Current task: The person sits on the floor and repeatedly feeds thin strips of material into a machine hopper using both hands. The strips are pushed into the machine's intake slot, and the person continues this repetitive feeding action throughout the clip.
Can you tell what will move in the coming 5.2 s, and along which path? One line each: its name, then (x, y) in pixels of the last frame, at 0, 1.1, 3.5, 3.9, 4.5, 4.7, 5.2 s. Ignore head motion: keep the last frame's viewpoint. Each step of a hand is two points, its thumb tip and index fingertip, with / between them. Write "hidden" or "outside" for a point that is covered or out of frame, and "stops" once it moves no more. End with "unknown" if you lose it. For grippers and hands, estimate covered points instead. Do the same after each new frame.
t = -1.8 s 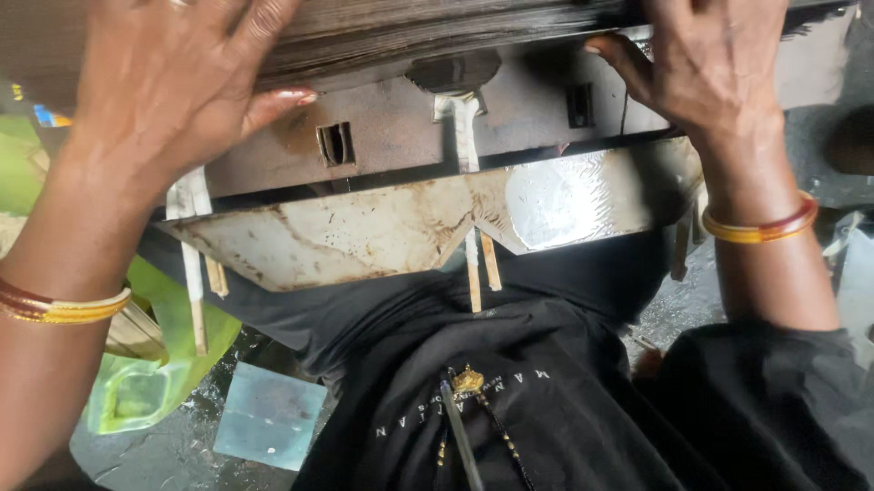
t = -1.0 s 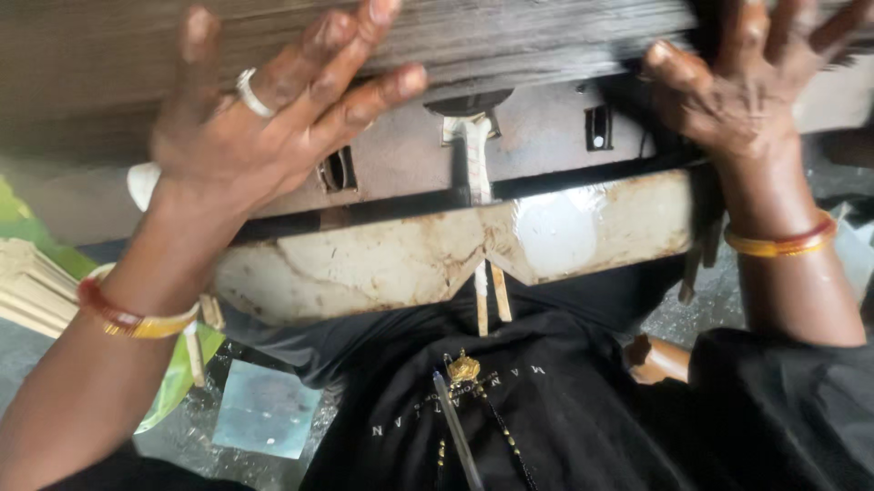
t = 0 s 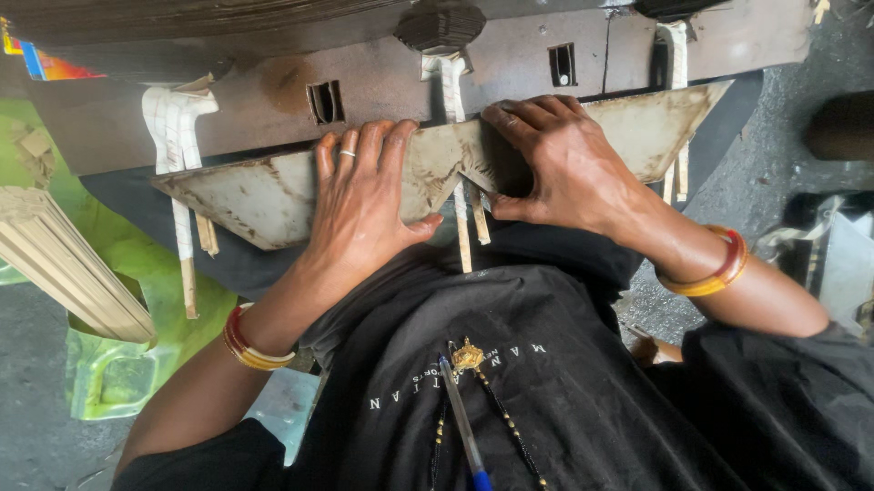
notched trapezoidal metal strip: (440, 154) (445, 22) hidden hidden hidden hidden hidden
left hand: (436, 220)/(406, 122) (287, 188)/(256, 184) (395, 31)/outside outside/(402, 8) (232, 68)/(222, 51) (215, 77)/(214, 74) (190, 93)/(197, 78)
right hand: (497, 212)/(495, 107) (663, 41)/outside unknown

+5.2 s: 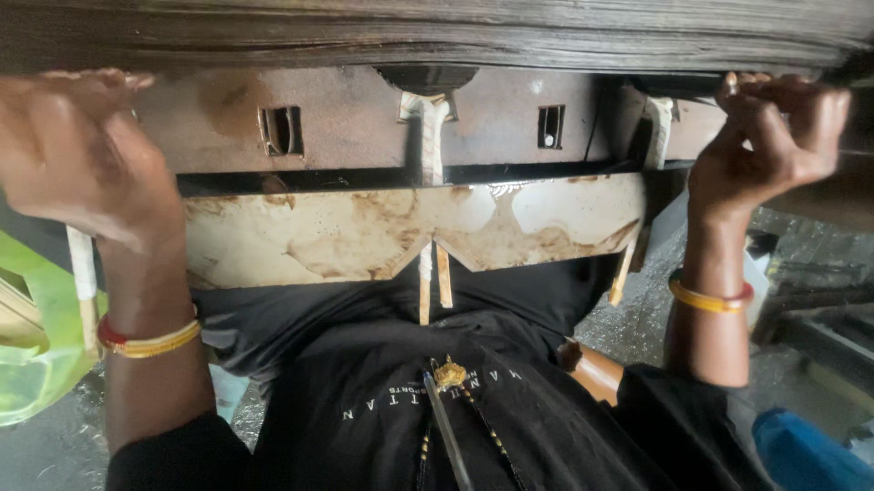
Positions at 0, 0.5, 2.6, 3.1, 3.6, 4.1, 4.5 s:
notched trapezoidal metal strip: (423, 215) (414, 198) (397, 78) (397, 31) hidden hidden hidden
left hand: (101, 92)/(110, 81) (408, 264)/(379, 156) unknown
right hand: (721, 91)/(721, 103) (488, 236)/(511, 155) (470, 96)/(483, 94) (490, 82)/(502, 74) (552, 83)/(568, 61) (554, 75)/(593, 25) (529, 69)/(565, 72)

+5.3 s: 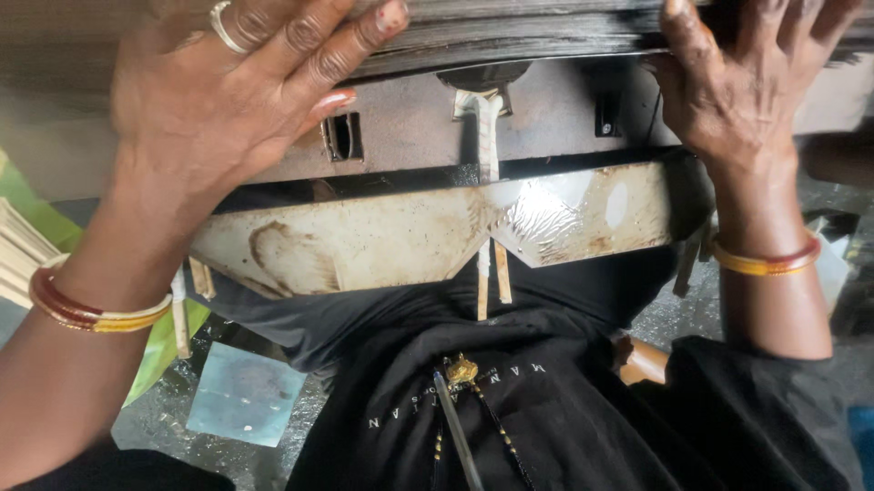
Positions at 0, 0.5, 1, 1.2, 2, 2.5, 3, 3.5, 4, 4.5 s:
notched trapezoidal metal strip: (471, 215) (471, 215) (472, 195) (473, 194) (471, 197) (476, 200) (487, 206) (486, 234) (484, 92) (489, 115)
left hand: (339, 106)/(379, 31) (361, 103)/(395, 32) (447, 251)/(428, 155) (448, 252)/(429, 160) (454, 255)/(432, 159) (445, 256)/(429, 158) (446, 256)/(434, 164) (400, 241)/(386, 215) (302, 231)/(274, 237) (324, 237)/(295, 234)
right hand: (673, 77)/(683, 11) (632, 92)/outside (510, 251)/(535, 139) (513, 248)/(531, 139) (516, 253)/(530, 146) (512, 254)/(528, 152) (511, 261)/(530, 157) (546, 233)/(549, 199) (727, 104)/(826, 65) (690, 128)/(769, 76)

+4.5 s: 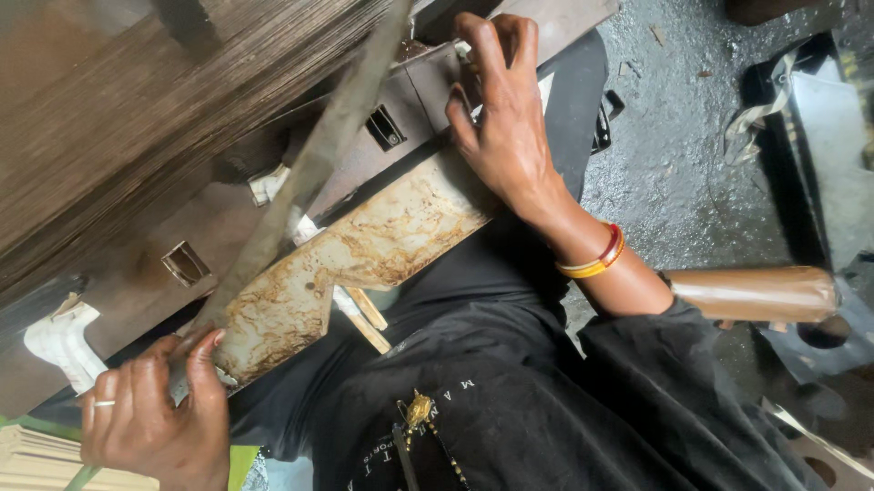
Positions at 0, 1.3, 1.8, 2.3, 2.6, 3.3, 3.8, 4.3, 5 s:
notched trapezoidal metal strip: (307, 177) (376, 75) (378, 56) hidden hidden hidden hidden hidden hidden
left hand: (207, 346)/(178, 356) (258, 161)/(236, 176) (276, 123)/(253, 157) (176, 184)/(160, 183) (159, 168)/(164, 185) (75, 266)/(56, 265) (77, 291)/(80, 297) (57, 295)/(45, 296) (296, 284)/(204, 230)

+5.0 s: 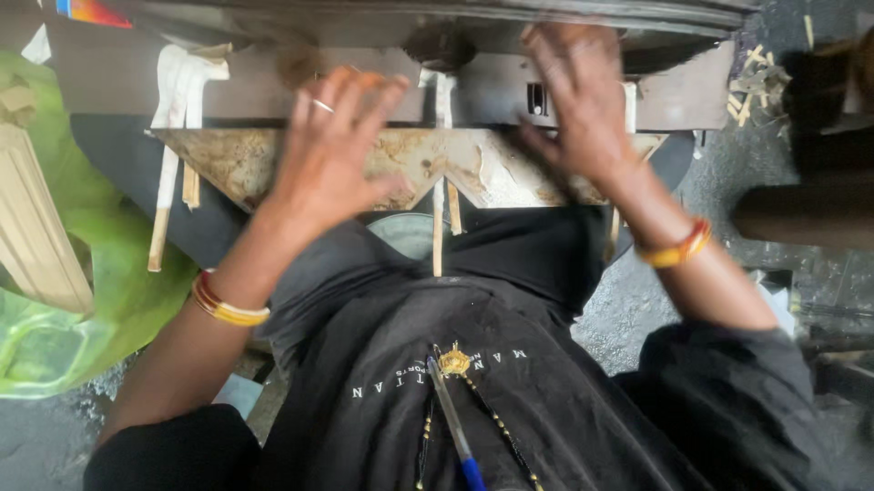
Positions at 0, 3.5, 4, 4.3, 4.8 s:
left hand: (396, 179)/(385, 85) (236, 54)/outside (404, 24)/(416, 15) (373, 15)/outside (323, 74)/(349, 3)
right hand: (508, 121)/(514, 40) (535, 59)/(563, 15) (521, 52)/(555, 44) (535, 65)/(576, 11) (569, 86)/(614, 28)

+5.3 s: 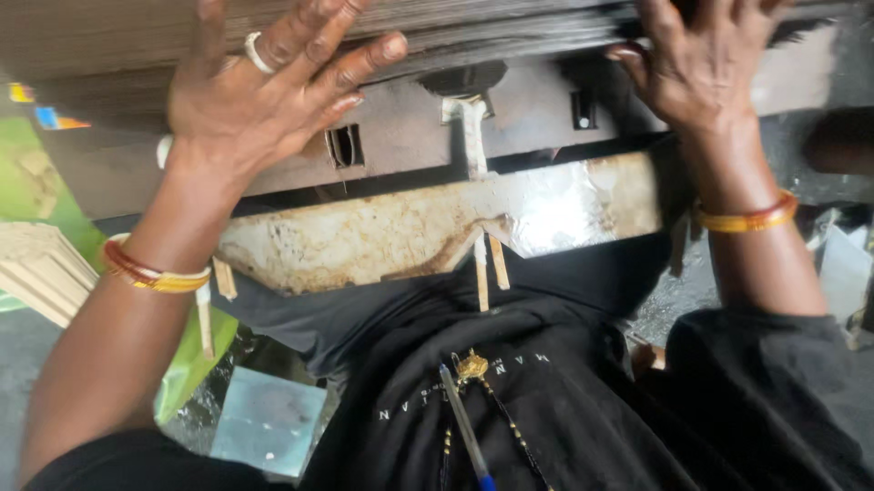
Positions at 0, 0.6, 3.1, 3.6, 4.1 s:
left hand: (362, 134)/(382, 65) (450, 255)/(427, 164) (435, 59)/(420, 67) (283, 114)/(275, 102) (254, 108)/(259, 119)
right hand: (622, 68)/outside (518, 256)/(522, 150) unknown

